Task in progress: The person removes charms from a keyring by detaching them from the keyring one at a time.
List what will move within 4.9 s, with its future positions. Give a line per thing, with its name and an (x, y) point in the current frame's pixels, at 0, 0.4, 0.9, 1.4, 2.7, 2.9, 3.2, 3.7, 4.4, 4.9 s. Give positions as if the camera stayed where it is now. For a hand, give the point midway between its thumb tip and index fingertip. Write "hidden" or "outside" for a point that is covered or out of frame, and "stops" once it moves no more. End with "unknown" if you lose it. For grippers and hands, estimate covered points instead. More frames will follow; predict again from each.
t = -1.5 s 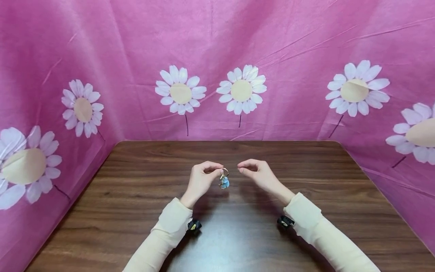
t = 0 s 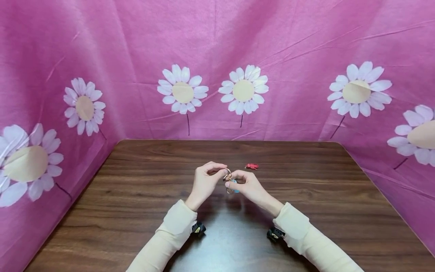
metal keyring with key: (227, 175) (228, 173) (227, 174) (227, 174) (229, 176) (231, 176) (231, 176) (230, 178) (231, 178) (235, 180)
blue charm with gold clasp: (233, 189) (238, 180) (239, 181) (242, 180) (243, 182) (245, 182) (246, 181) (244, 183) (243, 186) (244, 187)
left hand: (231, 169) (231, 168) (229, 169) (229, 170) (232, 171) (233, 172) (232, 173) (233, 175) (231, 176) (238, 181)
right hand: (230, 184) (235, 181) (235, 183) (236, 180) stops

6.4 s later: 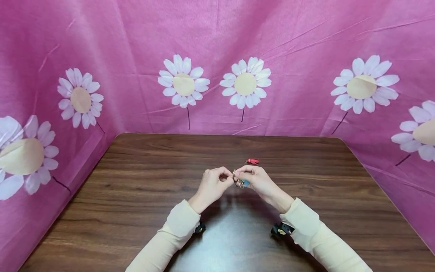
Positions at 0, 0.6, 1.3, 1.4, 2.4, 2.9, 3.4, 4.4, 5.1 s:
blue charm with gold clasp: (245, 184) (246, 183) (247, 179) (247, 179) (246, 182) (246, 181) (249, 179) (251, 176) (255, 176)
left hand: (237, 179) (236, 178) (237, 177) (238, 178) (242, 178) (240, 178) (240, 176) (237, 171) (243, 172)
right hand: (240, 176) (241, 175) (241, 179) (241, 180) (243, 181) (243, 183) (243, 180) (245, 177) (251, 177)

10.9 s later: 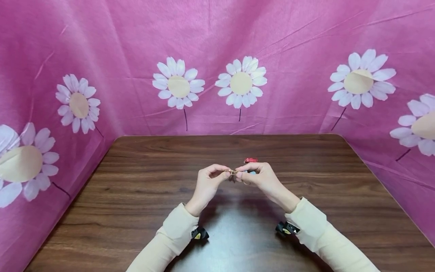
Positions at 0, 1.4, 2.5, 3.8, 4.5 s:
metal keyring with key: (232, 175) (229, 173) (229, 172) (228, 172) (213, 164)
left hand: (234, 172) (231, 171) (232, 171) (231, 171) (215, 163)
right hand: (240, 174) (238, 173) (240, 171) (244, 173) (255, 170)

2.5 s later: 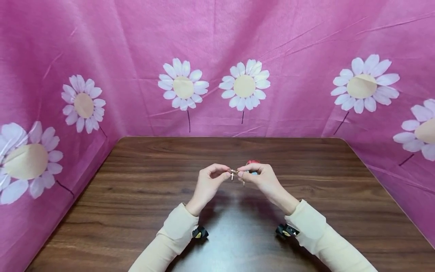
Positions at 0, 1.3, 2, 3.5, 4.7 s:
metal keyring with key: (232, 173) (232, 174) (216, 166) (223, 175) (221, 177)
left hand: (235, 172) (234, 173) (218, 164) (226, 174) (225, 175)
right hand: (243, 173) (247, 174) (258, 172) (256, 167) (259, 170)

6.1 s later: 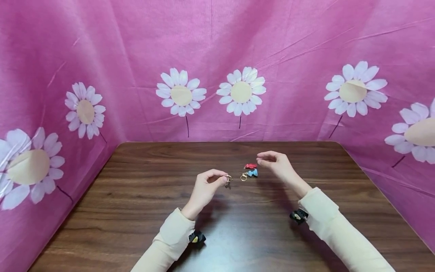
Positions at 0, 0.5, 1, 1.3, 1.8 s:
metal keyring with key: (228, 181) (230, 182) (220, 184) (205, 179) (202, 177)
left hand: (232, 179) (234, 180) (224, 182) (209, 178) (203, 176)
right hand: (263, 160) (247, 180) (243, 185) (248, 181) (255, 178)

